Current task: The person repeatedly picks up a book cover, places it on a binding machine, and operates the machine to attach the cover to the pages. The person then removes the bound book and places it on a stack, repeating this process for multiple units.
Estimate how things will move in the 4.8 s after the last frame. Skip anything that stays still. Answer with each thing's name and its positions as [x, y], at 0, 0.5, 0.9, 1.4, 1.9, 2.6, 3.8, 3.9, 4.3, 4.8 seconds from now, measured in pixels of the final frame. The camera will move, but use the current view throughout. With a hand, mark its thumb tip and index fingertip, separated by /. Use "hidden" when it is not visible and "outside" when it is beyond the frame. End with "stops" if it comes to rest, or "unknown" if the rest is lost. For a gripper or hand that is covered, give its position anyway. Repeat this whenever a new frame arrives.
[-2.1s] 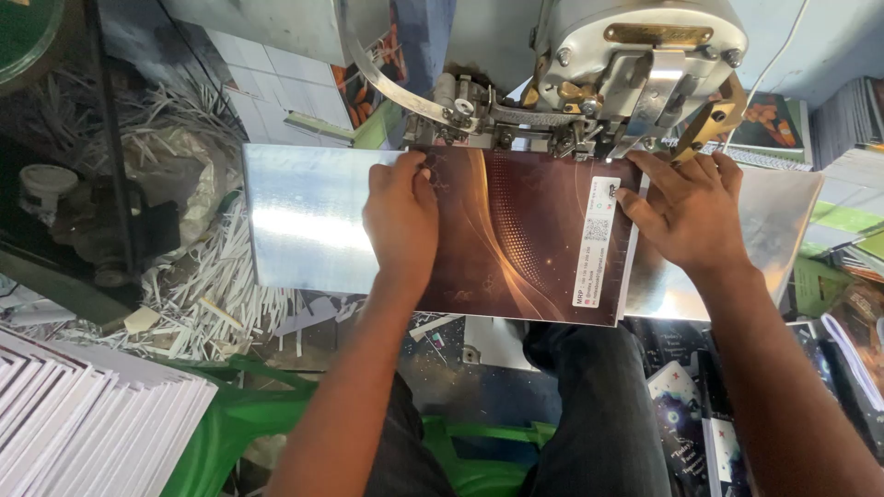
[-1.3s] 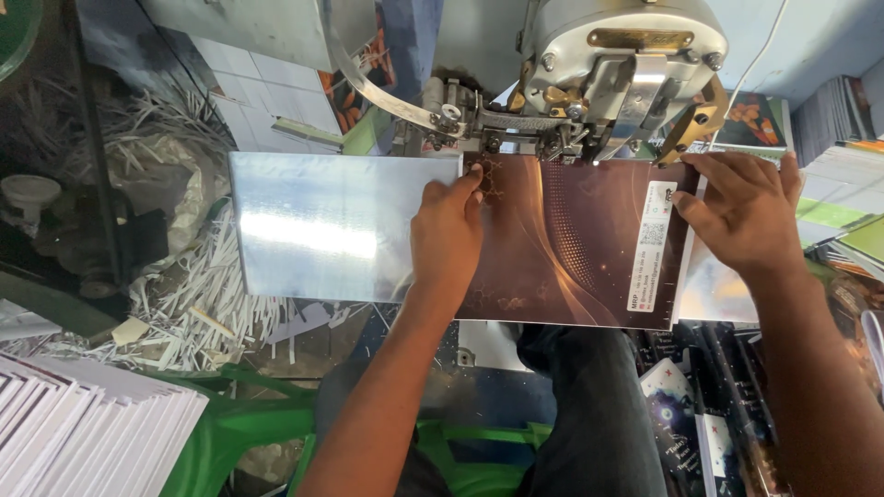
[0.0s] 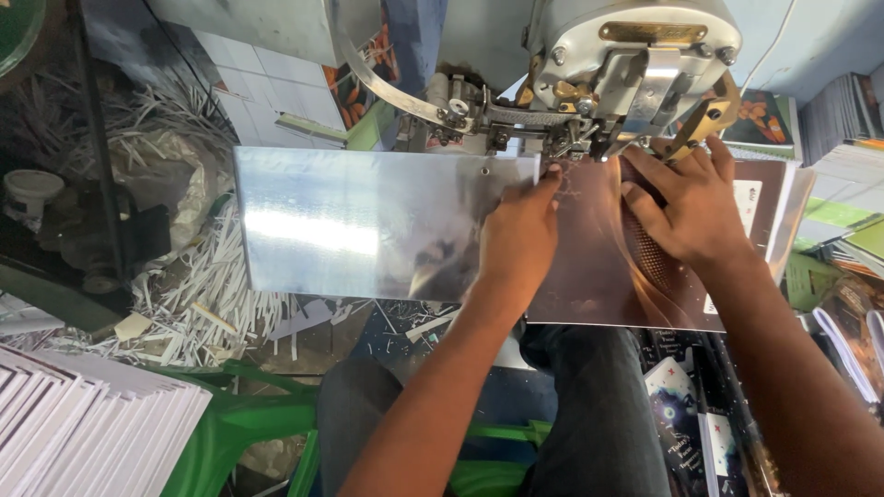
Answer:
brown noteX notebook with brain cover: [646, 243] [643, 235] [643, 239] [668, 242] [847, 256] hidden outside outside hidden outside
left hand: [552, 202]/[560, 173] [562, 203]/[569, 174] [564, 206]/[570, 174] [568, 211]/[574, 174] [664, 246]/[645, 235] outside outside outside outside outside
right hand: [632, 196]/[635, 151] [638, 195]/[642, 159] [641, 196]/[646, 162] [681, 224]/[690, 150] [754, 229]/[747, 153] outside outside outside outside outside

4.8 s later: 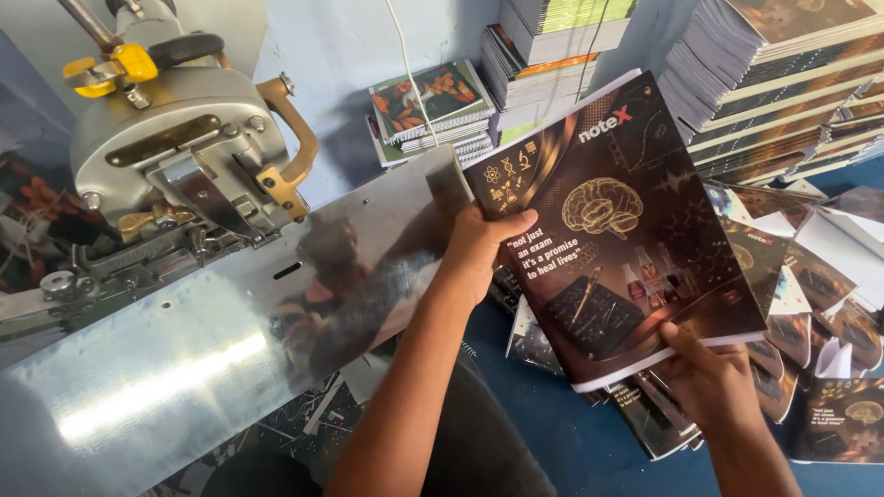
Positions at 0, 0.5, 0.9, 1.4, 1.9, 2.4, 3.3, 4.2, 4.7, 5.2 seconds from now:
brown noteX notebook with brain cover: [615, 232] [733, 229] [784, 205] [701, 253] [692, 259] [692, 259] [692, 259] hidden hidden hidden
left hand: [531, 215]/[526, 198] [481, 216]/[481, 207] [470, 223]/[469, 213] [464, 228]/[462, 216] [459, 235]/[453, 221] [396, 262]/[394, 246] [155, 372]/[151, 343] outside outside outside
right hand: [674, 331]/[669, 325] [744, 299]/[741, 297] [780, 254]/[782, 248] [649, 278]/[636, 279] [658, 216]/[648, 219] [521, 204]/[534, 167] [219, 343]/[177, 318] [39, 393]/[25, 344] [36, 399]/[32, 350] [22, 416]/[16, 367]

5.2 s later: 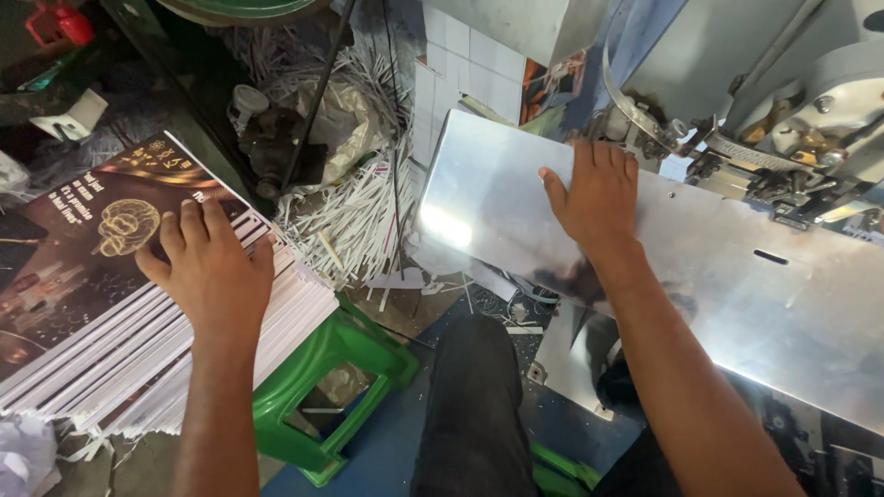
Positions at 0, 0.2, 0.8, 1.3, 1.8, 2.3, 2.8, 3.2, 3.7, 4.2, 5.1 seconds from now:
brown noteX notebook with brain cover: [97, 248] [98, 259] [108, 264] [116, 268] [155, 276] [214, 221] [421, 204] [455, 211] [516, 197] [508, 204] [446, 183]
left hand: [265, 238]/[205, 205] [265, 249]/[220, 217] [247, 275]/[249, 245] [247, 324]/[249, 287] [178, 315]/[173, 298] [261, 270]/[234, 241] [351, 223]/[339, 183] [401, 193]/[395, 174] [477, 166]/[495, 125] [438, 166]/[406, 146] [363, 236]/[360, 217]
right hand: [543, 173]/[574, 146] [543, 176]/[572, 145] [374, 207]/[372, 202] [298, 237]/[289, 233] [317, 284]/[320, 276] [396, 286]/[392, 276] [492, 204]/[535, 131] [519, 253]/[519, 233] [555, 256]/[550, 238] [554, 267]/[547, 250] [525, 224]/[544, 185]

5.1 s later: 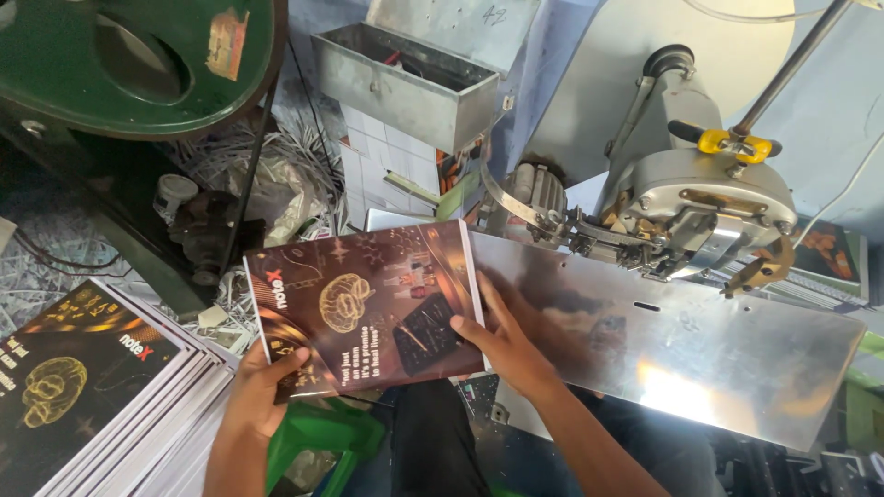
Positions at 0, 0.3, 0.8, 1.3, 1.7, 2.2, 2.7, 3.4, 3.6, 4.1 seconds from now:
brown noteX notebook with brain cover: [367, 309] [336, 302] [327, 300] [358, 253] [408, 272] [439, 288] [452, 296] [493, 303] [507, 305] [544, 315]
left hand: [304, 355]/[299, 335] [274, 353]/[270, 324] [245, 342]/[247, 319] [200, 228]/[264, 246] [315, 224]/[325, 209] [372, 233]/[362, 229] [385, 240]/[374, 242] [425, 249]/[409, 252] [437, 252]/[418, 254] [471, 261]/[451, 264]
right hand: [457, 321]/[470, 276] [463, 353]/[466, 284] [451, 372]/[445, 352] [455, 324]/[440, 308] [495, 278]/[484, 273] [526, 264]/[528, 281] [538, 273]/[545, 289] [586, 280]/[593, 305] [601, 281]/[608, 306] [643, 288]/[646, 308]

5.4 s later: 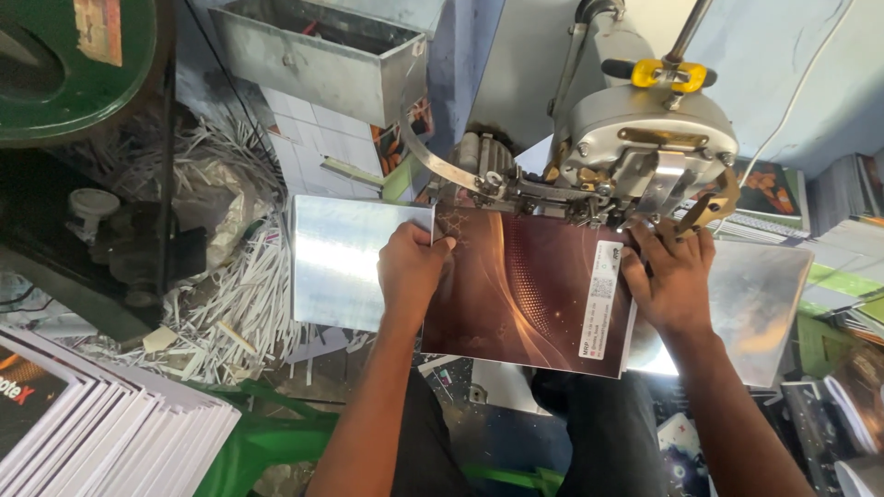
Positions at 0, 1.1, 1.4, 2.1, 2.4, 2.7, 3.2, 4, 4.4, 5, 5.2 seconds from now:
brown noteX notebook with brain cover: [529, 290] [564, 293] [594, 298] [605, 300] [628, 302] [656, 305] [673, 307] [681, 306] [680, 309] [761, 314] [842, 328]
left hand: [452, 242]/[431, 249] [482, 255]/[477, 228] [506, 259]/[504, 233] [519, 260]/[516, 235] [540, 261]/[538, 235] [564, 265]/[563, 238] [583, 269]/[583, 242] [591, 267]/[588, 239] [594, 275]/[593, 242] [705, 347]/[677, 289] [808, 348]/[768, 309]
right hand: [627, 257]/[634, 223] [663, 255]/[672, 229] [691, 259]/[697, 232] [708, 263]/[713, 233] [679, 256]/[693, 229] [630, 262]/[638, 221] [642, 258]/[647, 221] [653, 259]/[650, 223] [677, 281]/[679, 236] [785, 298]/[782, 245] [847, 318]/[844, 275]

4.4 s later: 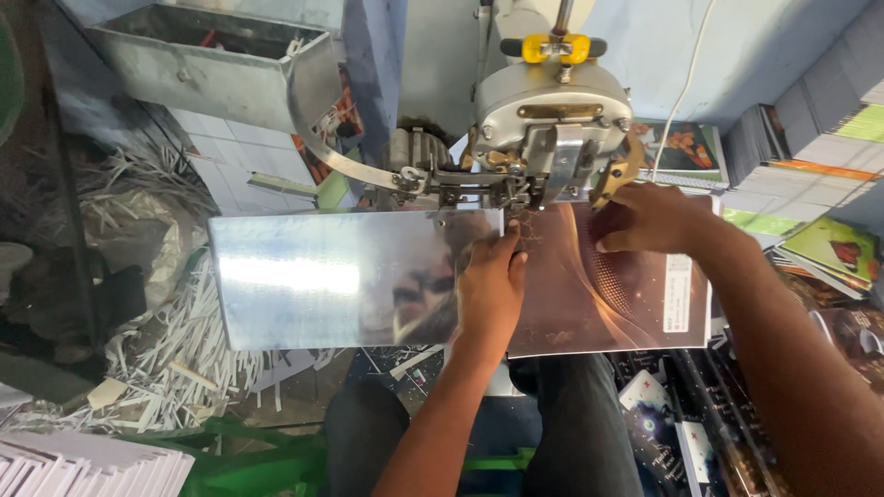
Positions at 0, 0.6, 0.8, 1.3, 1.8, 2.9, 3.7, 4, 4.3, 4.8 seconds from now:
brown noteX notebook with brain cover: [610, 276] [685, 270] [755, 272] outside [777, 292] [785, 316] outside outside outside outside
left hand: [523, 257]/[517, 225] [634, 309]/[603, 258] [717, 295]/[683, 264] [850, 252]/[849, 276] [685, 283]/[693, 301] [681, 271]/[665, 258] [676, 283]/[661, 263] [671, 283]/[658, 263] [675, 287]/[663, 265] [674, 291]/[661, 269]
right hand: [607, 249]/[604, 204] [701, 250]/[691, 200] [752, 260]/[744, 220] outside [771, 374]/[781, 328] [808, 414]/[798, 406] outside outside outside/[867, 437] outside

